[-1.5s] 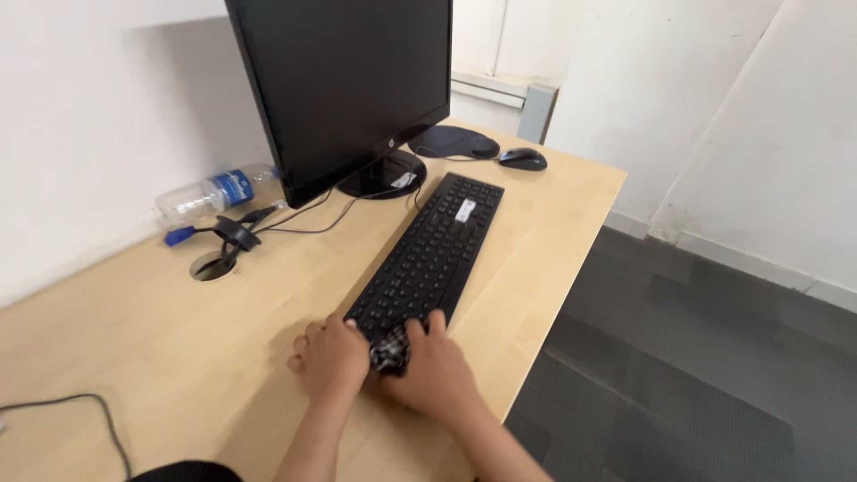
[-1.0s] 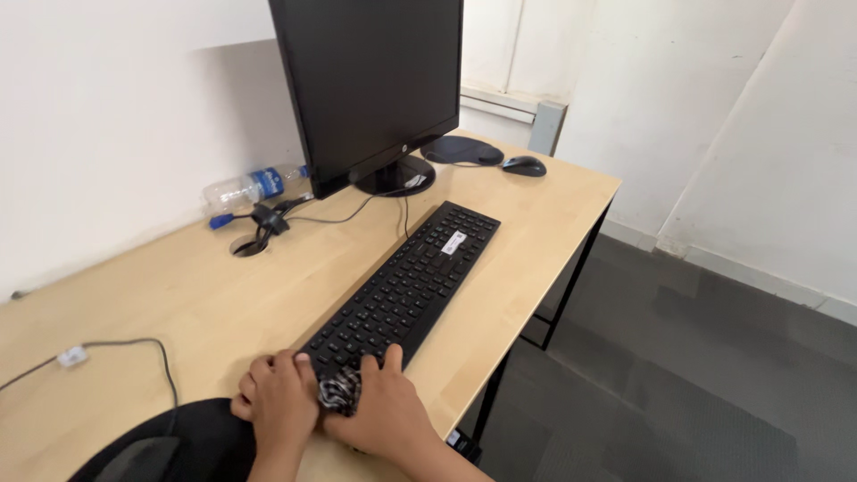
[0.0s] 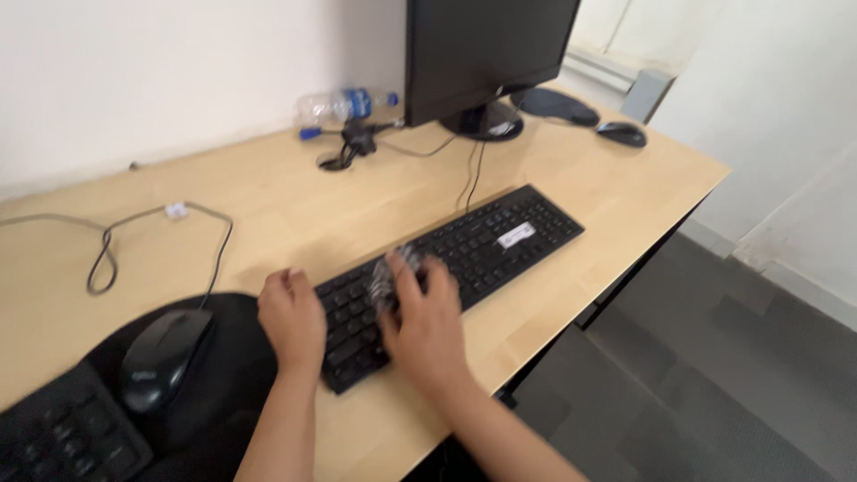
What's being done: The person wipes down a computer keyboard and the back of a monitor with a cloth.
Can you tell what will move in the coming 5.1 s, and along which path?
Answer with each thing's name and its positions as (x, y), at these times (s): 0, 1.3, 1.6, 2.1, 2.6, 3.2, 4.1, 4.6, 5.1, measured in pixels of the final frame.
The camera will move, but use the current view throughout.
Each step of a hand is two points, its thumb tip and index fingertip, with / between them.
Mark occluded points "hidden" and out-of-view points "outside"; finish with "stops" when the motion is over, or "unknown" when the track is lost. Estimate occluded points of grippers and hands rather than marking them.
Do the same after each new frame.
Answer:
black and white checkered cloth: (394, 277) (511, 271) (480, 295) (431, 313) (532, 266) (470, 328) (487, 345) (481, 354) (483, 354)
left hand: (293, 270)/(292, 272) (226, 247)/(240, 255) (265, 258)/(267, 258) (312, 282)/(314, 284) (318, 288)/(316, 284) (328, 290)/(325, 287) stops
right hand: (373, 315)/(386, 262) (522, 246)/(528, 240) (418, 299)/(417, 284) (372, 414)/(342, 403) (479, 302)/(459, 281) (386, 397)/(362, 369) (391, 391)/(365, 370) (397, 396)/(361, 367) (395, 386)/(366, 367)

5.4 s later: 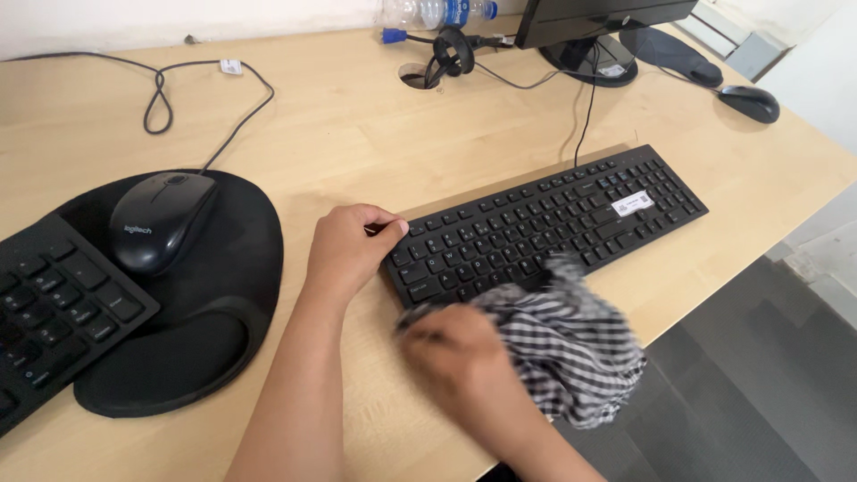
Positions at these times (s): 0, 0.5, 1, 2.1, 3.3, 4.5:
black and white checkered cloth: (562, 343) (578, 322) (581, 325) (607, 319) (575, 331) (550, 288)
left hand: (401, 227)/(396, 224) (401, 224)/(392, 219) (385, 220)/(386, 216) (379, 233)/(377, 218) (379, 238)/(382, 224) (368, 242)/(379, 223)
right hand: (435, 360)/(415, 336) (441, 330)/(425, 324) (438, 330)/(421, 325) (462, 320)/(442, 306) (415, 331)/(397, 314) (417, 280)/(397, 261)

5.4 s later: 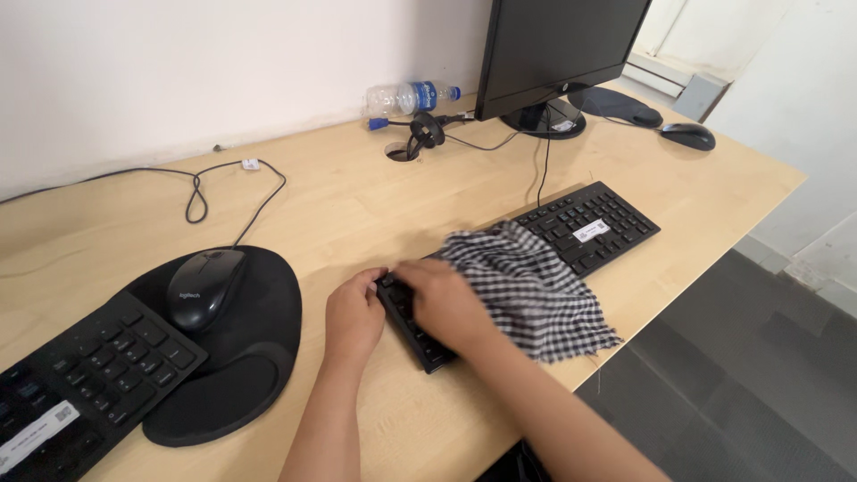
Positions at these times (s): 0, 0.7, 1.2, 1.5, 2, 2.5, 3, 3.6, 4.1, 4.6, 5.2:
black and white checkered cloth: (525, 289) (521, 286) (533, 291) (544, 303) (552, 304) (566, 311) (568, 304) (556, 296) (552, 294) (547, 286) (558, 287)
right hand: (416, 287)/(396, 271) (412, 291)/(389, 279) (419, 285)/(395, 277) (440, 304)/(406, 297) (452, 299)/(417, 292) (461, 310)/(423, 289) (455, 290)/(422, 275) (452, 279)/(421, 265) (449, 282)/(422, 260) (443, 271)/(417, 263) (464, 271)/(436, 260)

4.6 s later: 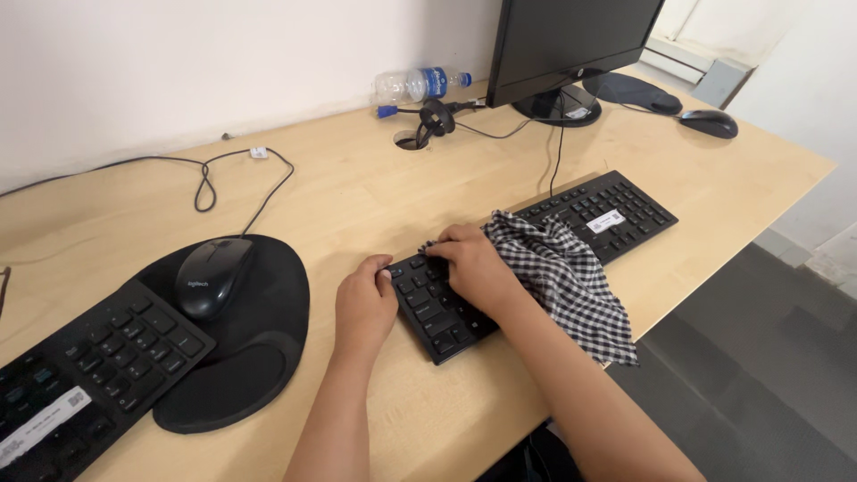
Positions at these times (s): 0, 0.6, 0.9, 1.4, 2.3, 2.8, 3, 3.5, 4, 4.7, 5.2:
black and white checkered cloth: (560, 278) (572, 279) (574, 276) (584, 272) (42, 96) (331, 243) (336, 247) (331, 242) (319, 267) (326, 306) (324, 317)
left hand: (384, 271)/(388, 260) (383, 270)/(388, 262) (383, 270)/(390, 262) (383, 271)/(390, 262) (150, 207)/(115, 166) (380, 282)/(420, 263) (387, 295)/(425, 280) (400, 279)/(417, 266) (405, 278)/(406, 273) (427, 286)/(419, 285) (426, 291)/(412, 288)
right hand: (453, 262)/(428, 254) (475, 262)/(446, 250) (474, 262)/(443, 253) (487, 259)/(457, 250) (520, 247)/(528, 233) (518, 260)/(520, 245) stops

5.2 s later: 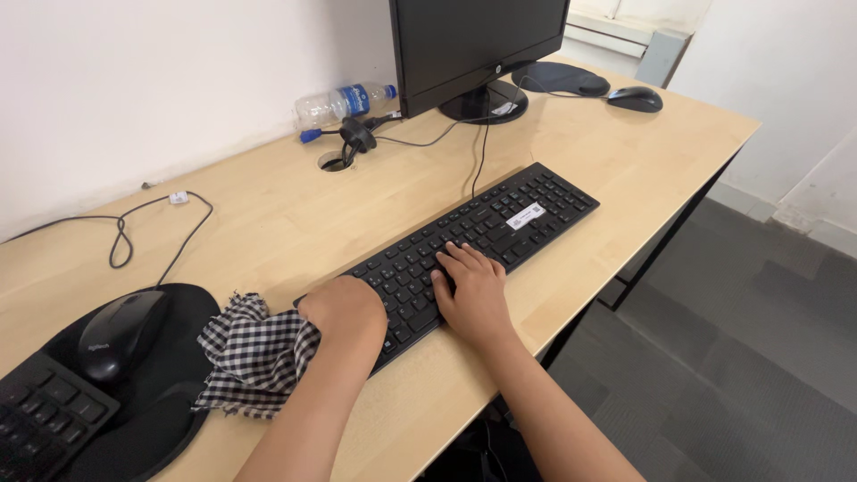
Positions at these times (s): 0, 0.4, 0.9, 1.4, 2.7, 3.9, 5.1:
black and white checkered cloth: (254, 355) (256, 358) (257, 367) (212, 348) (224, 335) (257, 333) (258, 316)
left hand: (360, 311)/(348, 310) (359, 303)/(349, 303) (358, 309)/(352, 313) (311, 337)/(338, 315) (350, 318)/(367, 317) (380, 346)/(401, 344) (379, 316)/(392, 311)

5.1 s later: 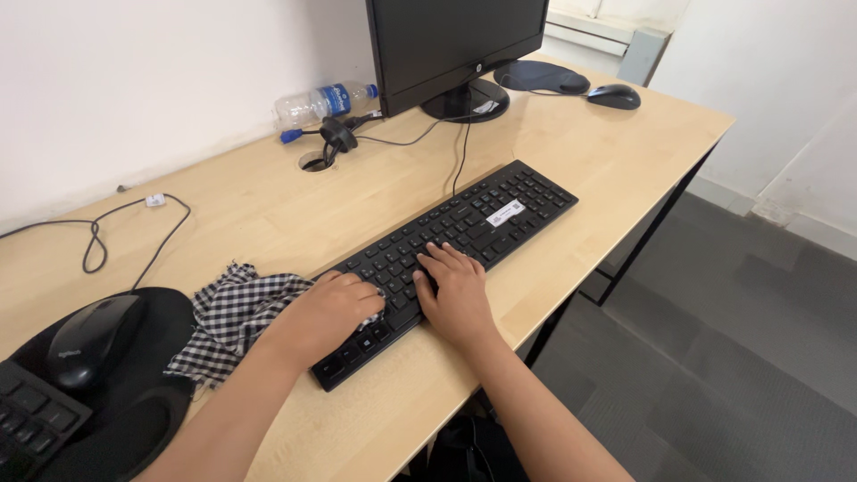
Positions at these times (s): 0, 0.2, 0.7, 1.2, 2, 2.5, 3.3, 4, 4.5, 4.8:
black and white checkered cloth: (237, 317) (222, 320) (210, 327) (247, 307) (258, 307) (267, 312) (279, 304) (274, 324) (271, 351) (284, 337)
left hand: (361, 315)/(374, 310) (345, 304)/(361, 292) (322, 296)/(338, 280) (347, 310)/(372, 294) (367, 291)/(389, 282) (378, 302)/(395, 293) (390, 311)/(409, 302) (401, 337)/(394, 325) (379, 331)/(388, 319) (398, 317)/(407, 305)

